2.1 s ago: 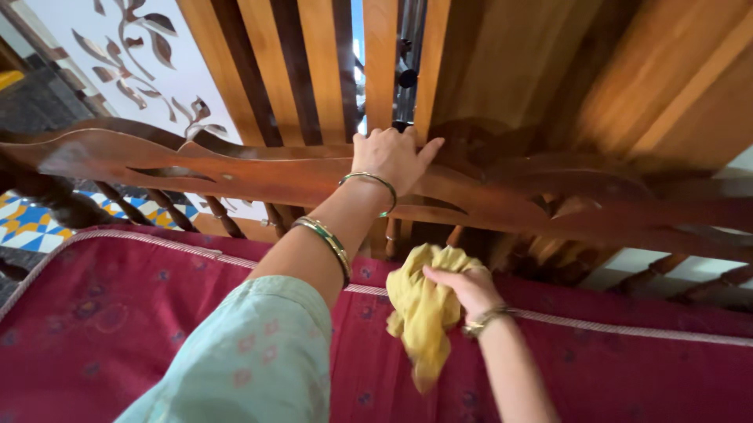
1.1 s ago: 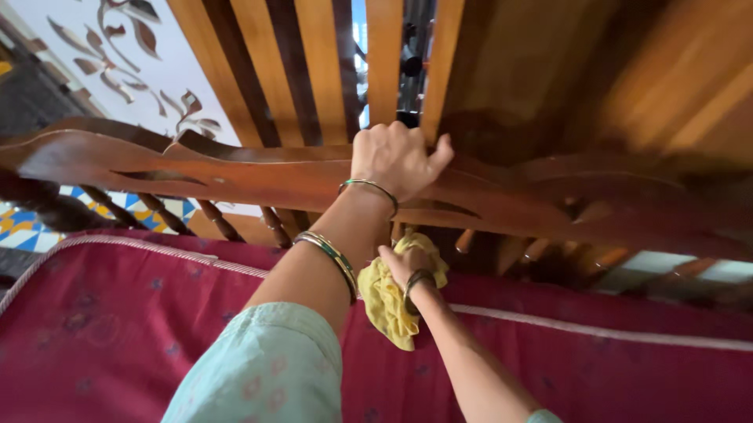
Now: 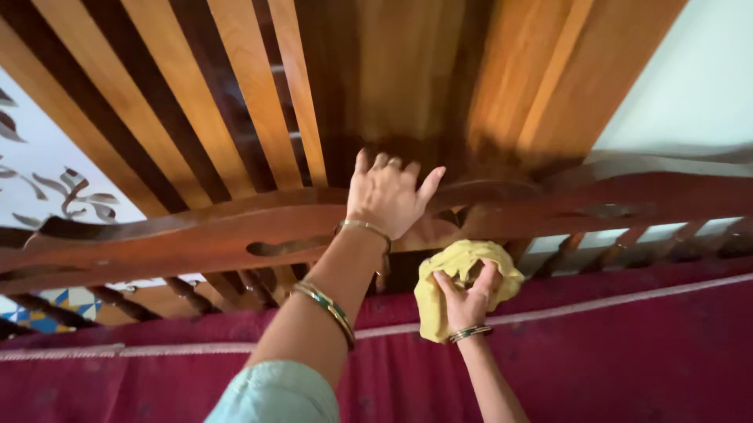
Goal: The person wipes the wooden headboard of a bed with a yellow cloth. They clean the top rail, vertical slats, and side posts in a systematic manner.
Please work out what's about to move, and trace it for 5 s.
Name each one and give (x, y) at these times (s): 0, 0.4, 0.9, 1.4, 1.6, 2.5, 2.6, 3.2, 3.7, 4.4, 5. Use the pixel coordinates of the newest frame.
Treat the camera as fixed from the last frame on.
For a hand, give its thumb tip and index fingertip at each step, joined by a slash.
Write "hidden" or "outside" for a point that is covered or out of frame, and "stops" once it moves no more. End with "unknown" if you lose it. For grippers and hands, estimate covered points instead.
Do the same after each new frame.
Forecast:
yellow cloth: (465, 276) (437, 284) (439, 284) (435, 218) (410, 204) (471, 160) (452, 165) (644, 64) (469, 194) (438, 288) (429, 221)
left hand: (439, 175)/(411, 176) (441, 171)/(408, 191) (425, 180)/(391, 194) (332, 120)/(332, 156) (287, 100)/(311, 123) (390, 147)/(373, 155) (391, 152)/(370, 156) (397, 150)/(372, 156) (392, 159)/(376, 168) (341, 167)/(350, 159) (369, 151)/(359, 159)
right hand: (434, 269)/(471, 253) (435, 251)/(444, 243) (444, 271)/(452, 266) (368, 221)/(371, 192) (350, 186)/(355, 183) (464, 151)/(469, 168) (455, 163)/(464, 175) (654, 29)/(634, 65) (442, 234)/(457, 184) (408, 281)/(424, 265) (396, 229)/(400, 213)

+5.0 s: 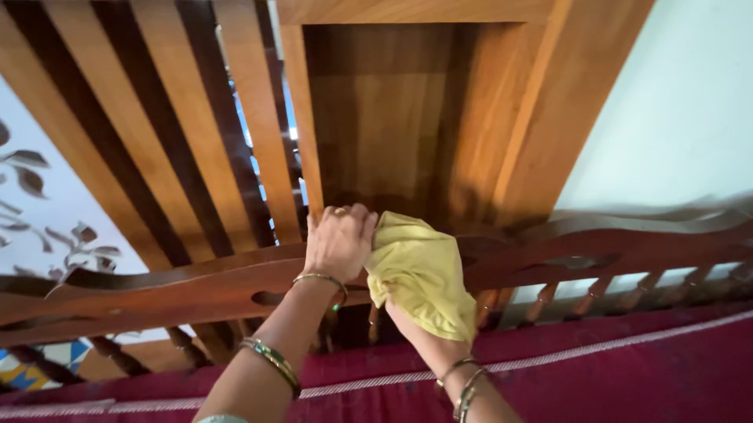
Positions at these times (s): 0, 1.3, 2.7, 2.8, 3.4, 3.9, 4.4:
yellow cloth: (420, 273) (478, 317) (440, 297) (441, 300) (478, 300) (492, 281) (446, 337)
left hand: (370, 213)/(360, 218) (415, 223)/(392, 240) (404, 221)/(386, 246) stops
right hand: (392, 279)/(395, 265) (454, 307)/(468, 294) (429, 286)/(432, 283) (436, 293)/(437, 290) (432, 290)/(446, 273) (460, 298)/(469, 285) (447, 341)/(453, 330)

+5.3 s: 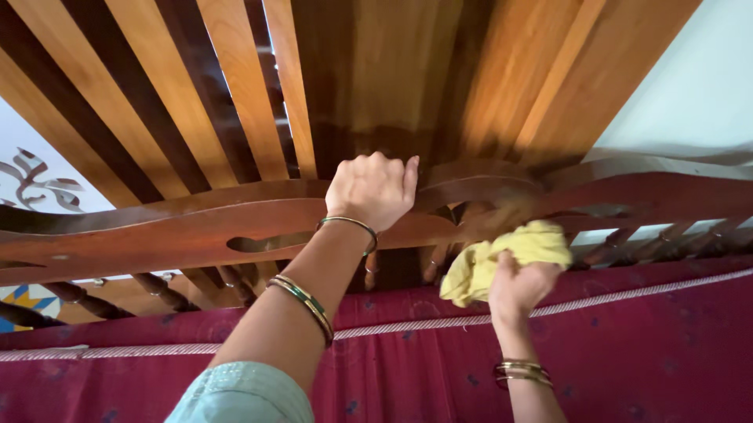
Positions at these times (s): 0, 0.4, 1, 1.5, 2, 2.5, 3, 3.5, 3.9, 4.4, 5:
yellow cloth: (504, 258) (451, 273) (453, 286) (578, 219) (613, 190) (615, 192) (589, 260) (542, 255) (621, 241) (527, 259) (591, 240)
left hand: (413, 160)/(390, 188) (414, 158)/(392, 187) (469, 151)/(450, 161) (523, 169)/(492, 178) (506, 168)/(482, 176) (500, 159)/(471, 176) (498, 158)/(471, 174) (499, 158)/(473, 173) (500, 154)/(473, 172) (497, 159)/(471, 174) (507, 163)/(481, 179)
right hand: (496, 248)/(515, 239) (419, 270)/(430, 268) (467, 299)/(472, 281) (546, 203)/(551, 205) (557, 186)/(565, 163) (621, 182)/(633, 160) (578, 250)/(584, 238) (554, 253)/(558, 253) (610, 248)/(609, 235) (544, 256)/(550, 254) (579, 241)/(584, 221)

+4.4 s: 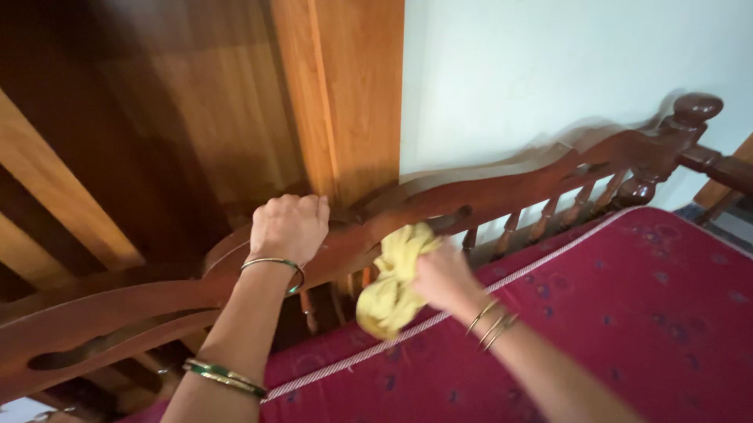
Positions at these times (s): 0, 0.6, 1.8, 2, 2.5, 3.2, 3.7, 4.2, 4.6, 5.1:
yellow cloth: (398, 280) (444, 247) (396, 291) (396, 292) (401, 299) (414, 285) (439, 281) (451, 325) (504, 156) (541, 173)
left hand: (321, 198)/(310, 217) (329, 200)/(316, 220) (331, 198)/(324, 221) (332, 198)/(325, 222) (329, 199)/(317, 221) (410, 219)/(391, 190) (398, 221)/(393, 184) (398, 234)/(394, 201) (394, 229)/(388, 187) (446, 207)/(403, 189)
right hand: (411, 272)/(416, 269) (435, 251)/(434, 231) (368, 291)/(372, 284) (367, 293)/(373, 292) (380, 289)/(392, 289) (406, 253)/(409, 242) (415, 291)/(417, 276) (454, 336)/(457, 338) (456, 161)/(469, 145) (504, 198)/(504, 174)

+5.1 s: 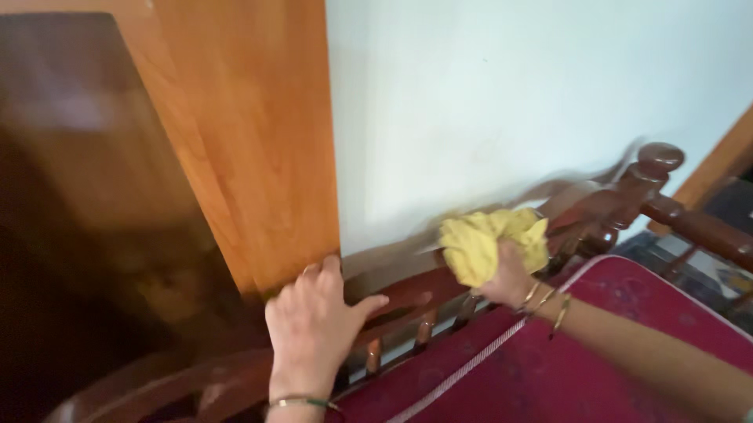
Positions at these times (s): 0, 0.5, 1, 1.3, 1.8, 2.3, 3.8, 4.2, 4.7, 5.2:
yellow cloth: (492, 242) (520, 202) (554, 212) (537, 219) (595, 231) (652, 244) (496, 281) (454, 331) outside (275, 404)
left hand: (383, 306)/(331, 283) (481, 233)/(474, 222) (481, 216)/(469, 226) (477, 217)/(463, 229) (487, 219)/(477, 223) (508, 208)/(495, 203) (536, 206)/(514, 174) (129, 302)/(116, 304) (33, 368)/(59, 385) (47, 397)/(57, 365)
right hand: (453, 270)/(453, 241) (496, 219)/(495, 200) (531, 238)/(534, 220) (501, 199)/(506, 209) (617, 226)/(613, 229) (596, 193)/(583, 205) (519, 212)/(527, 211) (441, 320)/(434, 278) outside (265, 405)/(248, 393)

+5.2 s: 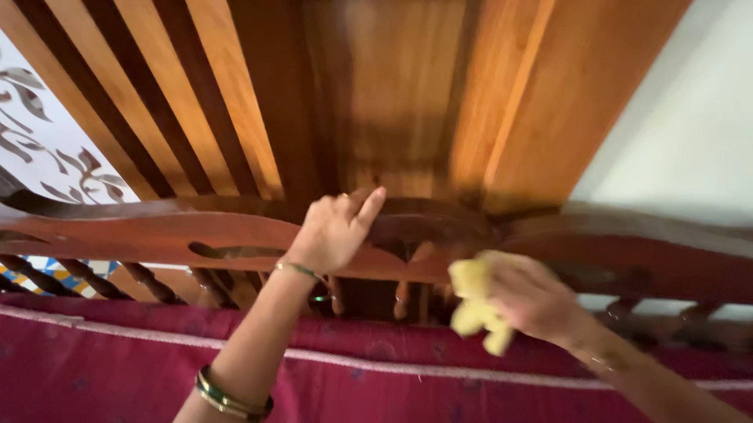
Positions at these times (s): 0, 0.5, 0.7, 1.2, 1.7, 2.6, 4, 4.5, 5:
yellow cloth: (485, 300) (382, 259) (353, 260) (398, 229) (350, 263) (599, 324) (553, 322) (522, 305) (667, 323)
left hand: (372, 206)/(377, 192) (312, 233)/(314, 214) (259, 216)/(259, 200) (260, 219)/(253, 204) (256, 212)/(248, 200) (452, 216)/(453, 216) (617, 231)/(634, 221) (614, 231)/(631, 219) (699, 223)/(678, 223)
right hand: (475, 295)/(468, 279) (363, 246)/(359, 227) (333, 256)/(326, 230) (386, 248)/(401, 223) (341, 256)/(338, 236) (650, 308)/(644, 297) (556, 310)/(576, 291) (520, 307)/(530, 297) (661, 316)/(685, 298)

